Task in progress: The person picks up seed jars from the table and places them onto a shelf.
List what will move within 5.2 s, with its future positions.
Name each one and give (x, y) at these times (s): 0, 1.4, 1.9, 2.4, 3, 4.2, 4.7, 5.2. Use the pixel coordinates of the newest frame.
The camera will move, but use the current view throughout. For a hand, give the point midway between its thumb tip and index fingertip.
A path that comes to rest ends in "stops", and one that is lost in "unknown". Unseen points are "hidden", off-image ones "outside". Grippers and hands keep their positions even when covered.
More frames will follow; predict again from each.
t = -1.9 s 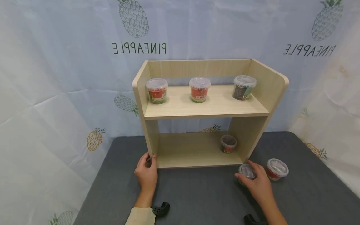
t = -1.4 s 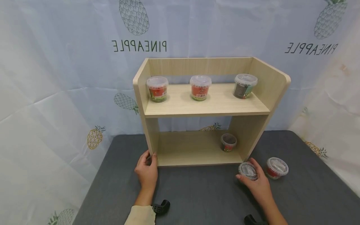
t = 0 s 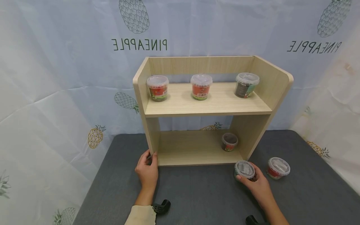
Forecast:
seed jar with teal label: (244, 171) (226, 162) (201, 147) (198, 143) stops
right hand: (244, 170) (225, 160) (200, 145) (197, 142) (197, 141) (202, 147) (212, 162) (257, 158)

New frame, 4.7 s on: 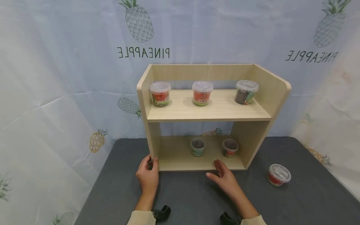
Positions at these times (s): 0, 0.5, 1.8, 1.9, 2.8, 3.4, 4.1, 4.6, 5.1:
seed jar with red label: (278, 175) (278, 175) (279, 174) (279, 174) (279, 174) (277, 173) (205, 160) (174, 150) (165, 149)
right hand: (213, 167) (257, 163) (285, 171) (285, 171) (283, 171) (279, 167) (203, 157) (169, 149) (164, 147)

